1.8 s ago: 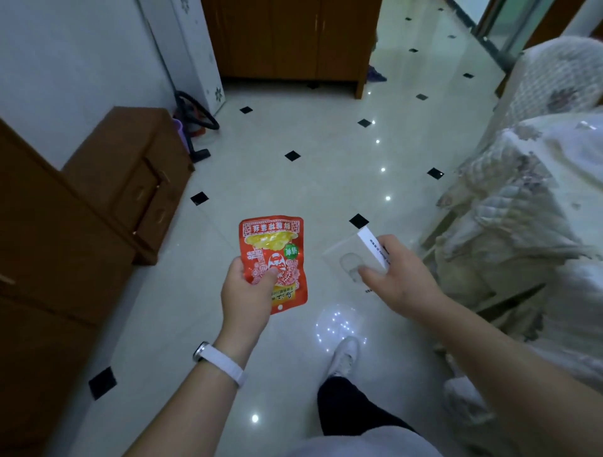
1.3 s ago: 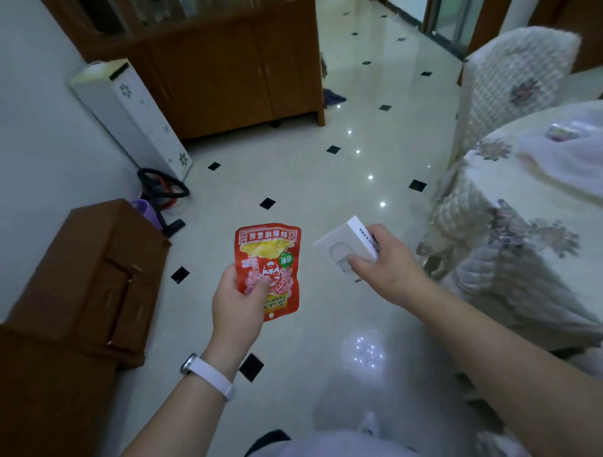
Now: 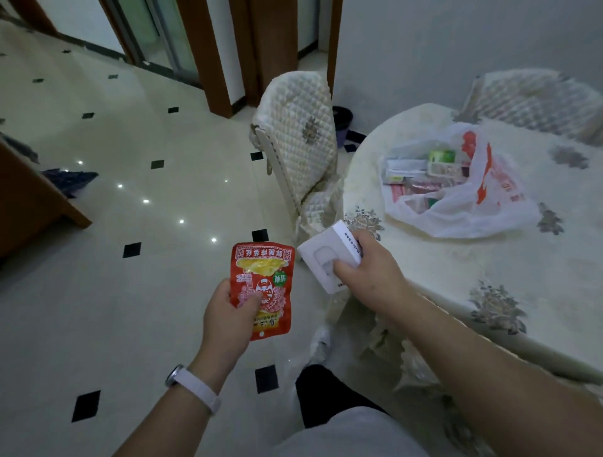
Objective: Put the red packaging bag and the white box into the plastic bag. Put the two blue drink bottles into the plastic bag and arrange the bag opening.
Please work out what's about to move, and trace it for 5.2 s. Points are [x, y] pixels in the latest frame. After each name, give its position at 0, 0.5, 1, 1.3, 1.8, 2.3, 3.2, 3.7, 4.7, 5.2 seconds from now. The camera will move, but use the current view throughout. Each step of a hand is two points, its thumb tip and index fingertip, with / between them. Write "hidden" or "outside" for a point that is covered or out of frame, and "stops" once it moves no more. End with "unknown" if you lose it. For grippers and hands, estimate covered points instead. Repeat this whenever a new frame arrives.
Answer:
red snack pouch: [263, 289] [336, 142] [411, 119] [433, 105] [459, 110] [465, 116] [474, 151] hidden hidden hidden
small white box: [329, 256] [384, 170] [436, 183] [451, 186] [477, 202] [477, 202] hidden hidden hidden hidden
left hand: [259, 288]/[253, 279] [326, 160]/[322, 152] [399, 143]/[400, 138] [424, 140]/[426, 135] [455, 150]/[462, 146] [457, 152]/[472, 148] [469, 355]/[517, 369] outside unknown
right hand: [336, 260]/[345, 251] [390, 161]/[400, 156] [442, 170]/[459, 171] [459, 163]/[476, 167] [485, 175]/[505, 181] [460, 191]/[481, 194] [499, 432]/outside outside unknown

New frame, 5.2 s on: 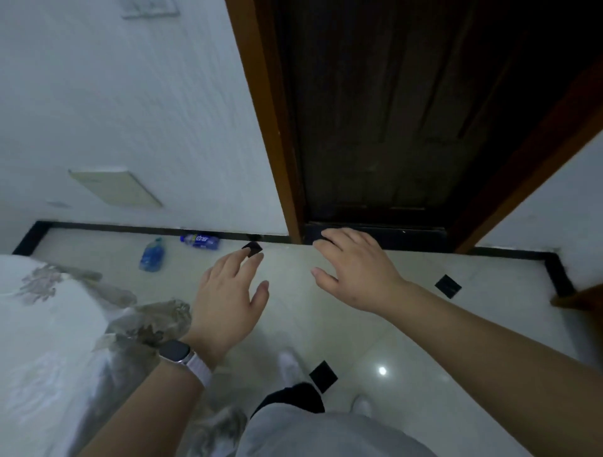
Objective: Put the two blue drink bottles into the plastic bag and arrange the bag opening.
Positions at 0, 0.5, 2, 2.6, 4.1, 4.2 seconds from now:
light blue drink bottle with teal cap: [153, 255] [153, 255] [153, 255] [153, 255] [118, 242] [108, 234]
clear drink bottle with dark blue label and cap: [201, 241] [201, 241] [201, 241] [201, 241] [146, 226] [134, 220]
left hand: [264, 283]/[256, 259] [176, 199]/[173, 190] [79, 199]/[77, 205] [135, 249]/[130, 253] [129, 239]/[114, 246] [121, 232]/[105, 239]
right hand: [315, 268]/[317, 243] [211, 184]/[216, 173] [118, 179]/[123, 176] [173, 235]/[177, 228] [136, 232]/[140, 220] [124, 225]/[128, 213]

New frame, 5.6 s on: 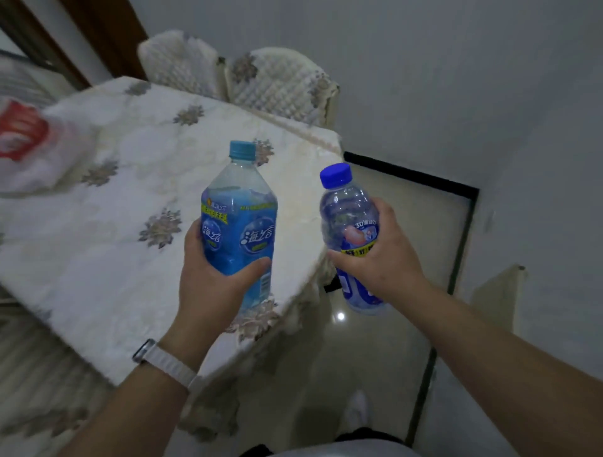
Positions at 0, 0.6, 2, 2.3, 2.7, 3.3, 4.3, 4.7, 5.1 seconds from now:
light blue drink bottle with teal cap: [238, 229] outside outside outside outside outside outside outside outside
clear drink bottle with dark blue label and cap: [352, 239] outside outside outside outside outside outside outside outside
left hand: [265, 261]/[218, 216] outside outside outside outside outside outside outside outside
right hand: [327, 254]/[359, 205] outside outside outside outside outside outside outside outside

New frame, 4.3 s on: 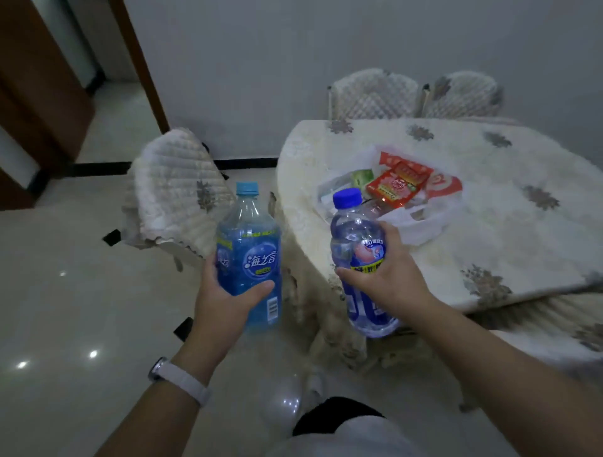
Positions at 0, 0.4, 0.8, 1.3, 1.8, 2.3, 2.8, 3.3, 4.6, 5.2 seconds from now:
light blue drink bottle with teal cap: [249, 257] [307, 210] [355, 196] [355, 173] [353, 164] [371, 176] [357, 174] [357, 174] [357, 174] hidden
clear drink bottle with dark blue label and cap: [364, 264] [381, 219] [416, 199] [386, 189] [375, 176] [394, 193] [382, 197] [382, 197] [382, 197] hidden
white plastic bag with red print: [396, 196] [396, 196] [396, 196] [396, 196] [396, 196] [396, 196] [396, 196] [383, 199] [377, 190] [376, 200]
left hand: [270, 287]/[237, 253] [320, 225]/[302, 197] [359, 204]/[351, 184] [361, 173]/[358, 161] [356, 162]/[358, 154] [368, 172]/[366, 162] [351, 165]/[353, 158] [343, 157]/[344, 161] [304, 161]/[319, 160] [306, 183]/[308, 183]
right hand: [337, 270]/[368, 224] [361, 211]/[395, 185] [398, 188]/[435, 173] [374, 174]/[406, 168] [366, 153]/[390, 165] [390, 166]/[414, 183] [403, 185]/[416, 190] [438, 193]/[445, 196] [412, 224]/[412, 225] [393, 256]/[400, 260]

